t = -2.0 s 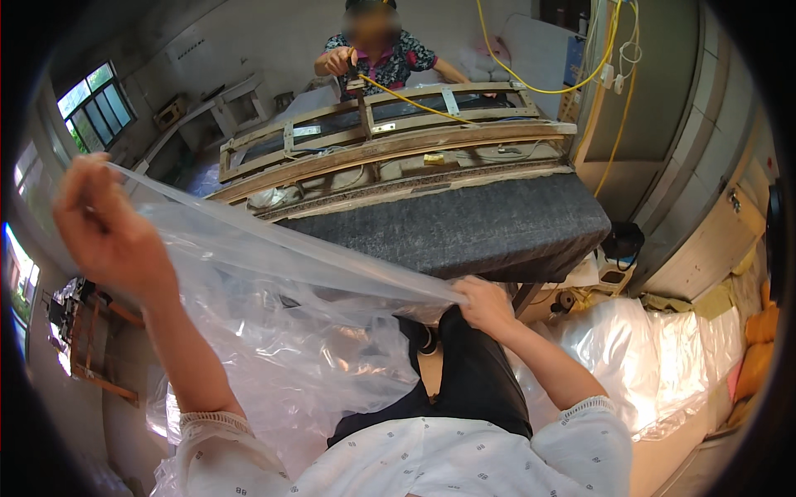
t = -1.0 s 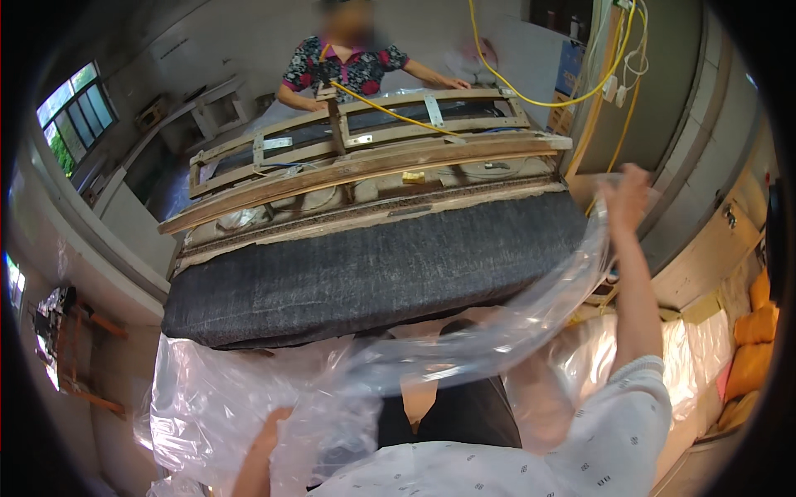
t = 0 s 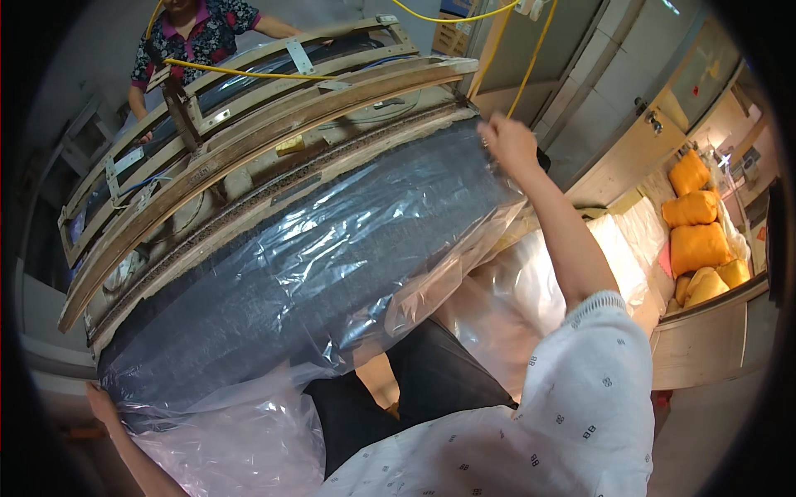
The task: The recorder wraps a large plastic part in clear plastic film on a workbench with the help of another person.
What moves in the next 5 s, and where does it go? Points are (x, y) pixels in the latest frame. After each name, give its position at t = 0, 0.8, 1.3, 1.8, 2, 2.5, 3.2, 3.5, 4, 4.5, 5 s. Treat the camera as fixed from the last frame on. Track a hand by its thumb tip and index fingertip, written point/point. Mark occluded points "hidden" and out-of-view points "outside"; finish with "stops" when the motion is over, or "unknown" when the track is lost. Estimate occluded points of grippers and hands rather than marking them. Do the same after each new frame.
clear plastic film sheet: (333, 267) (335, 244) (341, 234) (339, 234) (338, 235) (338, 215) (269, 295) stops
clear plastic film sheet: hidden hidden hidden (561, 309) (560, 313) (572, 323) (590, 359) (560, 359) (276, 417) (314, 416) (336, 415)
left hand: (91, 384)/(86, 381) (155, 333)/(141, 327) (140, 320)/(127, 313) unknown
right hand: (483, 136)/(494, 137) (483, 139)/(481, 127) (526, 260)/(524, 264) (539, 303)/(550, 308) (550, 313)/(552, 313) (619, 334)/(617, 330) (565, 319)/(574, 301) (655, 303)/(662, 283) outside/(255, 484) (257, 284)/(246, 282) (255, 291)/(246, 296)

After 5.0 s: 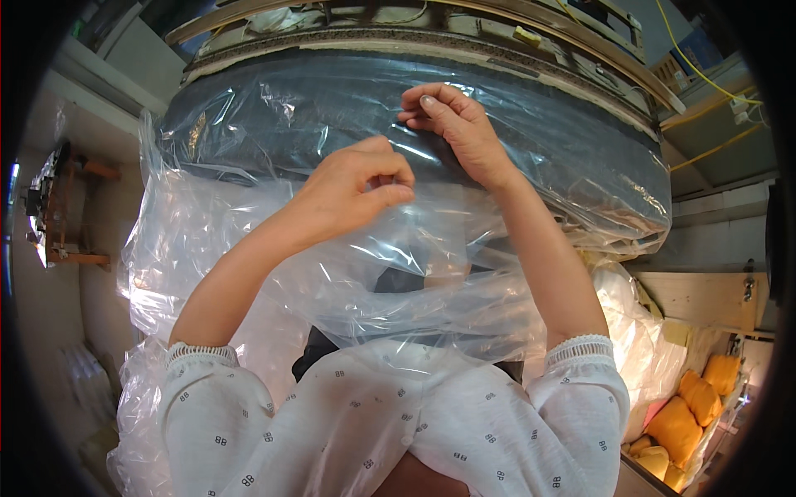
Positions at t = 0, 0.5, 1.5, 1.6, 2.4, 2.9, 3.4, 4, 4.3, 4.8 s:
clear plastic film sheet: (361, 118) (361, 118) (361, 118) (361, 118) (361, 118) (361, 118) (361, 118) (480, 162) (464, 172) hidden
clear plastic film sheet: (404, 267) (382, 239) (275, 216) (269, 223) (279, 208) (336, 241) (470, 232) (449, 230) (422, 237) (437, 235)
left hand: (405, 201)/(402, 189) (352, 105)/(350, 108) (146, 133)/(146, 132) (145, 130)/(145, 130) (158, 109)/(160, 113) (170, 108)/(168, 105) (168, 107)/(165, 103) (126, 147)/(119, 149) (101, 162)/(99, 162) (115, 228)/(117, 224)
right hand: (430, 99)/(410, 99) (394, 118)/(389, 115) (578, 310)/(532, 322) (584, 300)/(538, 314) (537, 283)/(492, 288) (532, 327)/(529, 325) (699, 269)/(701, 260) (634, 204)/(644, 182) (585, 192)/(594, 169) (589, 151)/(591, 149)

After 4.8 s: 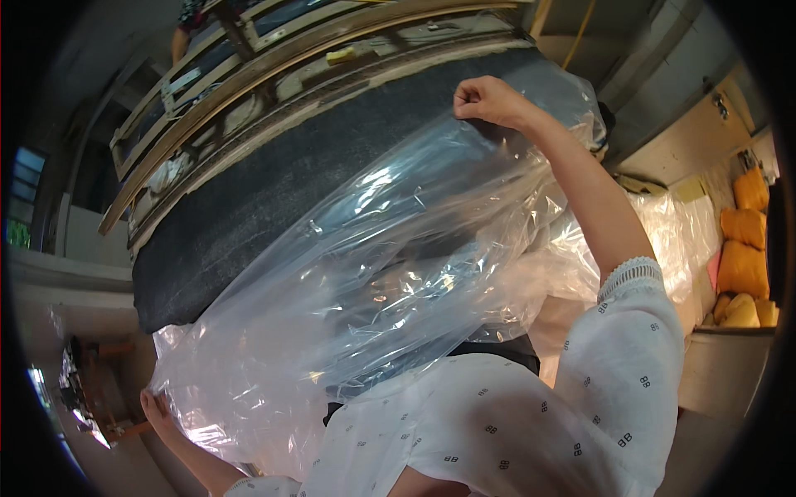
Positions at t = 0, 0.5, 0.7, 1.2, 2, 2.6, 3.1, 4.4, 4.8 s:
clear plastic film sheet: (379, 273) (331, 234) (311, 240) (309, 225) (300, 225) (370, 227) (401, 216) (345, 230) (342, 209)
left hand: (144, 393)/(144, 390) (144, 229)/(143, 229) (139, 232)/(139, 231) (144, 224)/(143, 225) (121, 246)/(131, 246) (117, 282)/(112, 279) (198, 235)/(197, 237) (153, 232)/(156, 233) (158, 205)/(158, 207)
right hand: (460, 115)/(463, 110) (549, 65)/(555, 57) (534, 53)/(535, 53) (522, 43)/(526, 43) (522, 34)/(523, 36) (494, 129)/(499, 95) (511, 106)/(526, 83) (485, 53)/(487, 52) (486, 47)/(489, 49)

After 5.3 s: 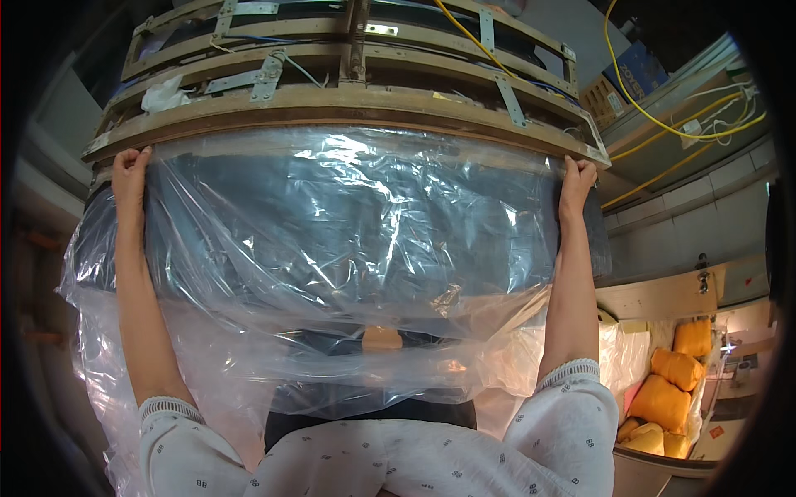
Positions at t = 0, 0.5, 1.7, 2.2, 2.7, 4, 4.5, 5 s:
clear plastic film sheet: (361, 261) (374, 260) (321, 274) (285, 236) (252, 262) (346, 352) (347, 397) (320, 421)
left hand: (146, 147)/(139, 154) (109, 175)/(111, 175) (418, 173)/(410, 150) (94, 330)/(64, 316) (102, 375)/(83, 355) (442, 416)/(468, 392) (267, 336)/(247, 277) (243, 383)/(229, 368)
right hand: (567, 157)/(576, 165) (544, 185)/(548, 190) (519, 291)/(521, 253) (526, 249)/(524, 225) (343, 363)/(331, 324) (397, 384)/(407, 347) (388, 400)/(377, 393) (398, 392)/(399, 385)

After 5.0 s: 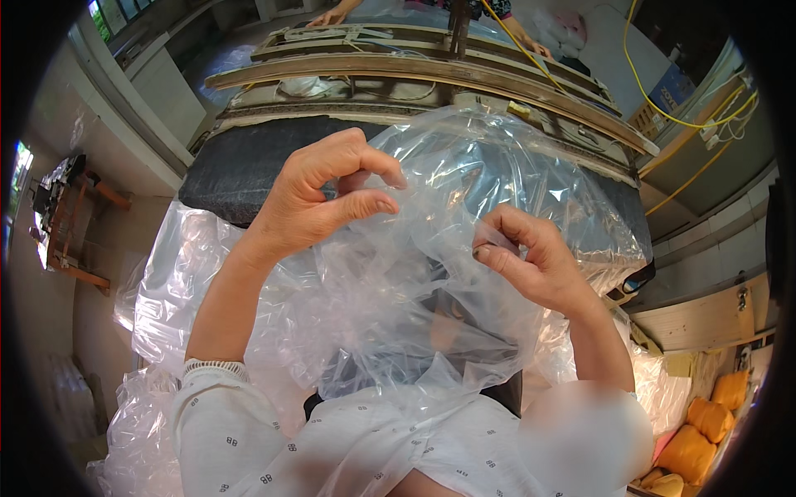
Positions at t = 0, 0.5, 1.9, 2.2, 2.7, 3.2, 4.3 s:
clear plastic film sheet: (429, 261) (430, 273) (455, 243) (455, 235) (459, 233) (460, 228) (515, 255)
left hand: (392, 203)/(390, 185) (415, 200)/(418, 188) (434, 125)/(425, 126) (433, 113)/(426, 115) (437, 115)/(425, 121) (434, 113)/(421, 121) (576, 122)/(569, 111)
right hand: (487, 256)/(488, 250) (441, 217)/(455, 176) (530, 139)/(530, 141) (527, 130)/(529, 131) (530, 134)/(545, 137) (549, 129)/(553, 141) (598, 194)/(582, 159)

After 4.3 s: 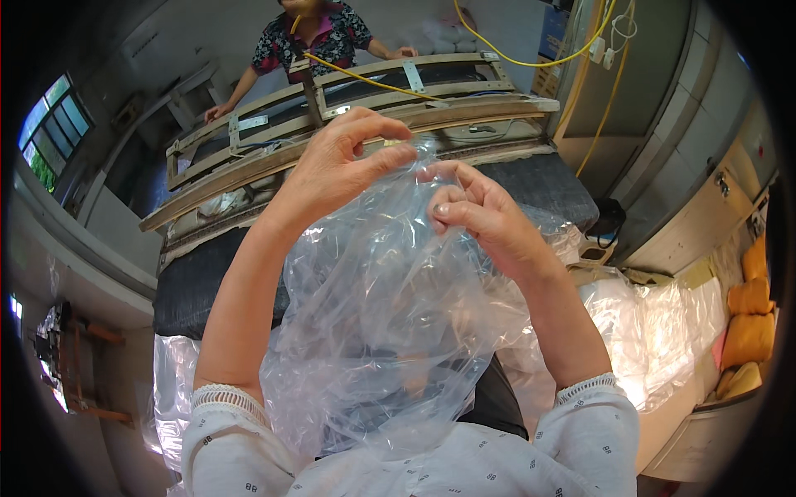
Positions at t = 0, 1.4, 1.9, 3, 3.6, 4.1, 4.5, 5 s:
clear plastic film sheet: (386, 304) (341, 300) (312, 291) (390, 372) (380, 347) (374, 350) (379, 348) (374, 302)
left hand: (398, 148)/(395, 138) (309, 224)/(300, 216) (208, 215)/(211, 214) (150, 345)/(150, 344) (183, 273)/(181, 275) (183, 275)/(181, 276) (177, 275)/(176, 275) (162, 301)/(161, 301)
right hand: (442, 209)/(423, 180) (388, 239)/(386, 217) (358, 254)/(363, 249) unknown

